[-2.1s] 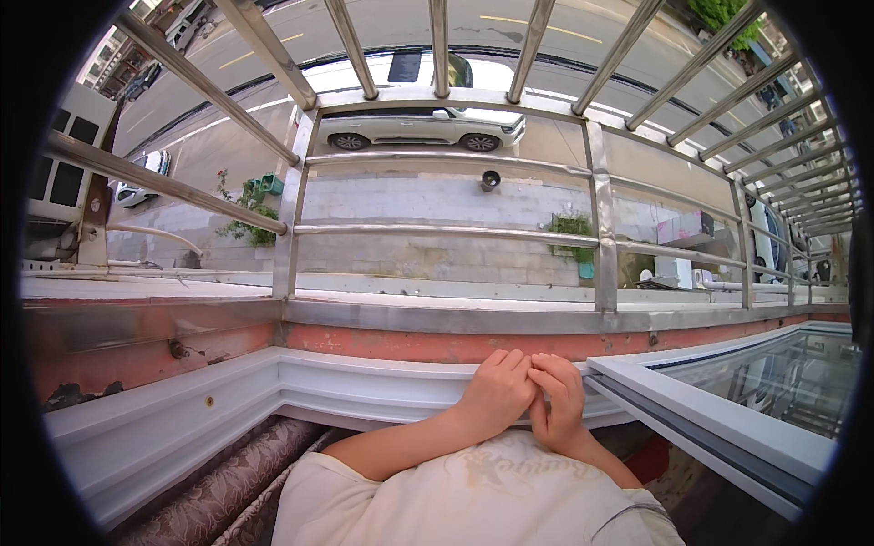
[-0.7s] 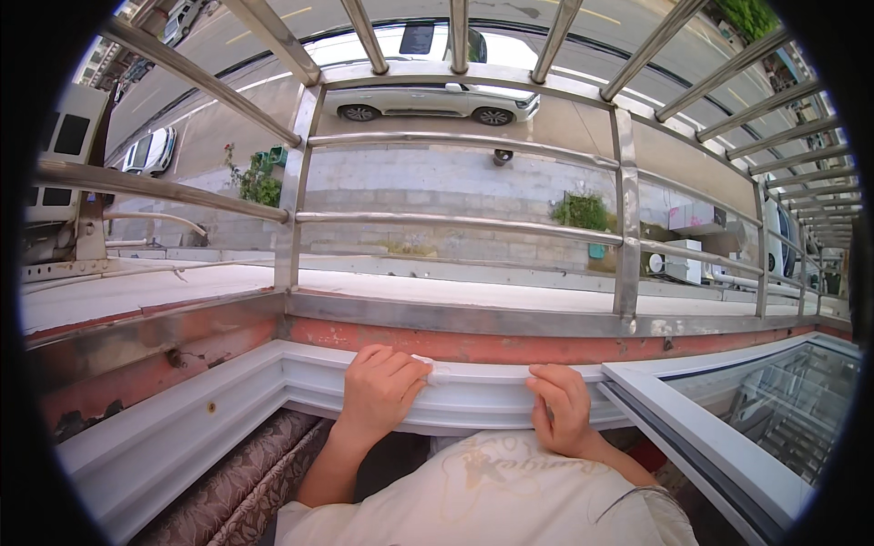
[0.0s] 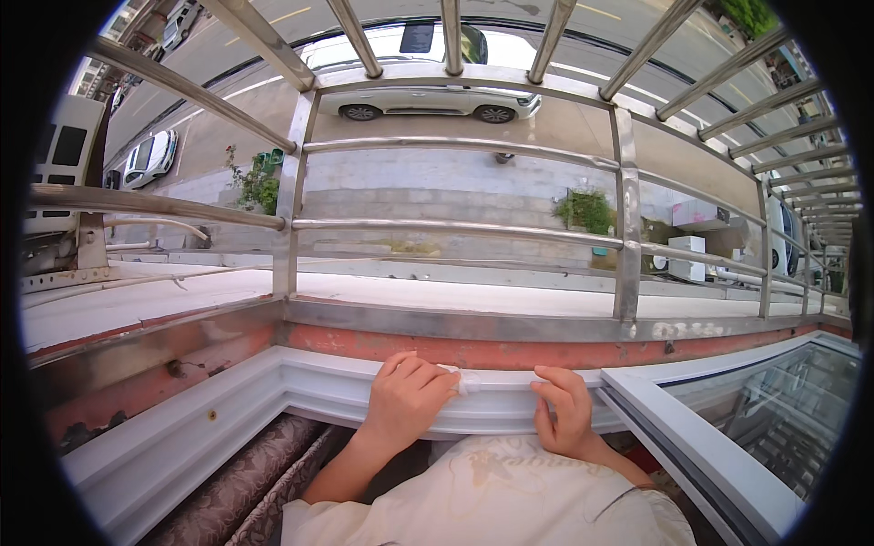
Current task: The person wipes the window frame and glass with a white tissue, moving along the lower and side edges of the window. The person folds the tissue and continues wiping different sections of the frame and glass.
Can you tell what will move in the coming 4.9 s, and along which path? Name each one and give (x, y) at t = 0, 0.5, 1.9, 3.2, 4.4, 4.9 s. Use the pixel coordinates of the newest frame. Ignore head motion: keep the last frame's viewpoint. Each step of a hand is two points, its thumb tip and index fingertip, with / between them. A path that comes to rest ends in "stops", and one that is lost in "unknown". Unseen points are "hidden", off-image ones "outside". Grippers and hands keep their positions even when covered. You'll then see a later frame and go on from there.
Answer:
white tissue: (453, 378) (305, 358) (413, 371) (367, 367) (470, 372) (526, 378)
left hand: (450, 391)/(453, 379) (310, 375)/(309, 360) (412, 386)/(415, 375) (421, 399)/(369, 373) (454, 390)/(460, 377) (496, 400)/(507, 383)
right hand: (542, 399)/(536, 386) (540, 400)/(531, 388) (536, 400)/(530, 377) (528, 402)/(523, 391) (479, 393)/(479, 384) (540, 393)/(539, 383)

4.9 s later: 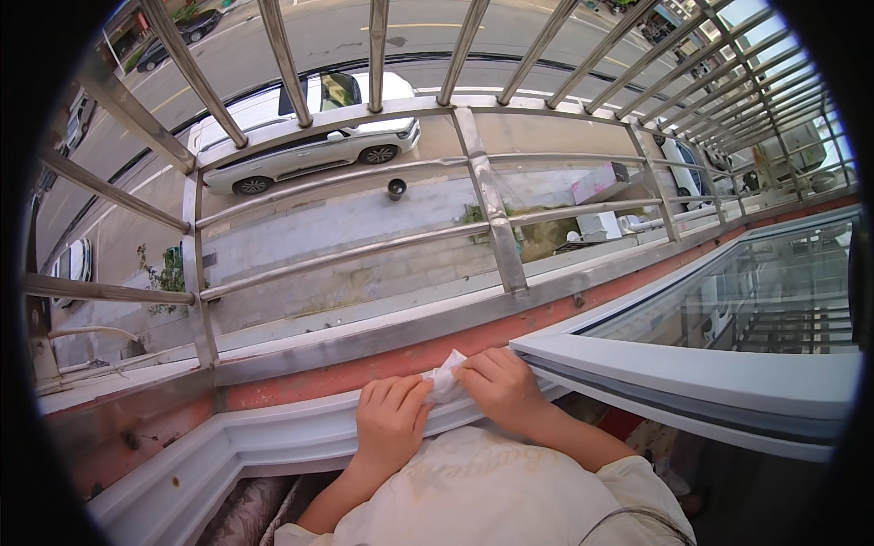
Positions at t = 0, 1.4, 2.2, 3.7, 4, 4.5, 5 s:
white tissue: (444, 375) (391, 396) (438, 381) (357, 411) (410, 395) (318, 403) (460, 365)
left hand: (425, 405)/(426, 386) (350, 432)/(346, 422) (353, 438)/(345, 429) (349, 436)/(335, 424) (356, 429)/(346, 425) (324, 423)/(310, 414) (345, 405)/(338, 400)
right hand: (463, 385)/(457, 376) (403, 410)/(385, 396) (447, 398)/(429, 382) (384, 411)/(361, 395) (427, 396)/(408, 380) (344, 406)/(325, 389) (471, 379)/(460, 368)

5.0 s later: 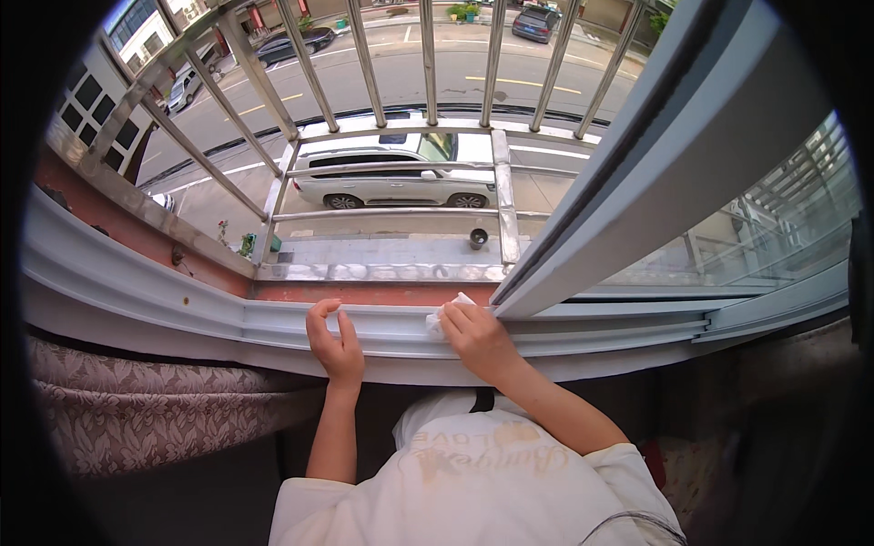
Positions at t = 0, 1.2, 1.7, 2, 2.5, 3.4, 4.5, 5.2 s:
white tissue: (447, 315) (458, 341) (575, 331) (526, 336) (622, 293) (660, 280) (606, 307) (565, 306)
sliding glass window sash with white frame: (731, 225) (731, 225) (731, 225) (731, 225) (731, 225) (731, 225) (731, 225) (667, 179)
left hand: (342, 314)/(339, 306) (416, 354)/(414, 336) (412, 351)/(416, 334) (410, 343)/(414, 331) (403, 343)/(407, 331) (401, 343)/(402, 330) (405, 345)/(406, 331) (523, 301)/(467, 279)
right hand: (454, 333)/(445, 317) (478, 361)/(467, 340) (579, 344)/(580, 329) (541, 345)/(538, 335) (624, 297)/(631, 291) (647, 287)/(656, 285) (602, 321)/(601, 308) (563, 321)/(562, 305)

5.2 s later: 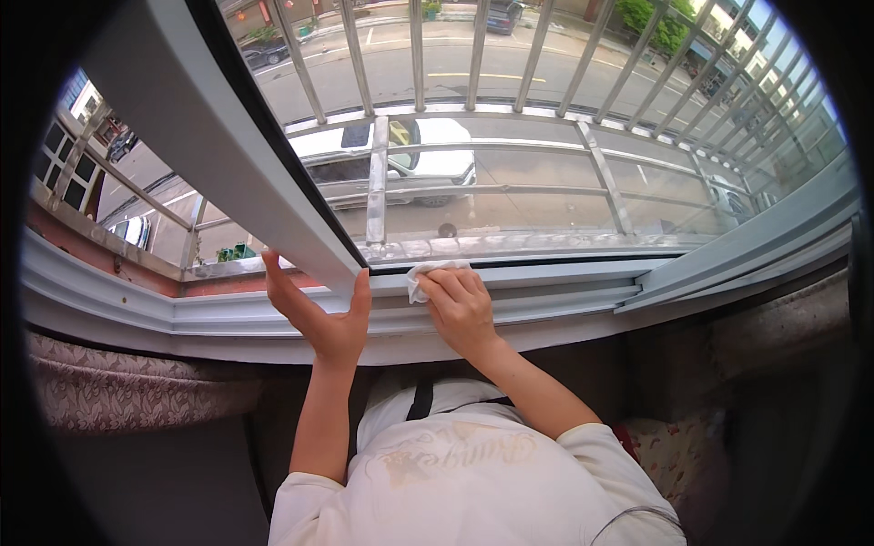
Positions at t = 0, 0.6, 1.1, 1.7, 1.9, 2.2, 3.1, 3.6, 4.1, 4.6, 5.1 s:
white tissue: (429, 278) (380, 283) (291, 292) (274, 296) (270, 296) (269, 299) (436, 284) (524, 280) (522, 280) (619, 273) (629, 268)
sliding glass window sash with white frame: (519, 116) (503, 108) (378, 106) (296, 104) (289, 103) (436, 138) stops
left hand: (359, 273)/(271, 252) (334, 262)/(254, 232) (241, 272)/(165, 261) (167, 282)/(109, 307) (159, 281)/(105, 312) (154, 282)/(105, 316) (251, 333)/(244, 315) (313, 325)/(312, 300) (307, 319)/(307, 300) (303, 315)/(303, 299) (301, 312)/(299, 297)
right hand: (432, 295)/(422, 277) (384, 303)/(374, 280) (301, 310)/(284, 293) (287, 311)/(266, 298) (284, 309)/(262, 298) (284, 312)/(261, 300) (432, 301)/(425, 281) (515, 297)/(517, 279) (512, 292)/(517, 277) (597, 278)/(608, 267) (606, 271)/(626, 261)

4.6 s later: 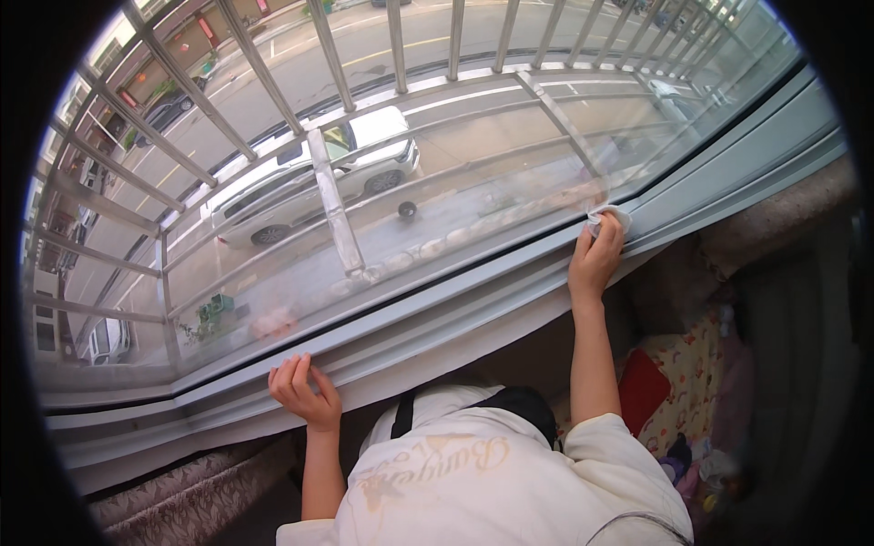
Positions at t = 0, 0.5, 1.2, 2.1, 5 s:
white tissue: (606, 220) (614, 211) (684, 162) (730, 116) (702, 112)
left hand: (309, 370)/(303, 356) (306, 368)/(299, 356) (309, 365)/(302, 353) (311, 365)/(305, 353) (132, 412)/(137, 462)
right hand: (585, 231)/(593, 216) (592, 221)/(608, 205) (691, 167)/(694, 171) (715, 112)/(725, 114) (691, 109)/(703, 107)

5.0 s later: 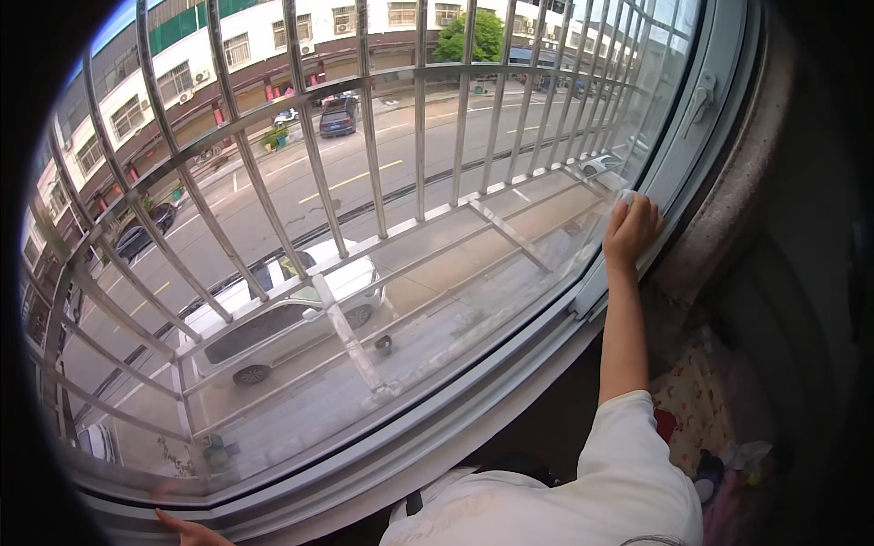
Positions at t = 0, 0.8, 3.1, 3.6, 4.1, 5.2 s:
white tissue: (628, 199) (657, 199) hidden hidden (746, 157) (581, 293)
left hand: (155, 499)/outside (157, 483)/(152, 521) unknown
right hand: (620, 200)/(628, 195) (661, 197)/(665, 185) (721, 55)/(782, 65) (725, 55)/(775, 57) (781, 111)/(770, 103) (572, 301)/(577, 292)

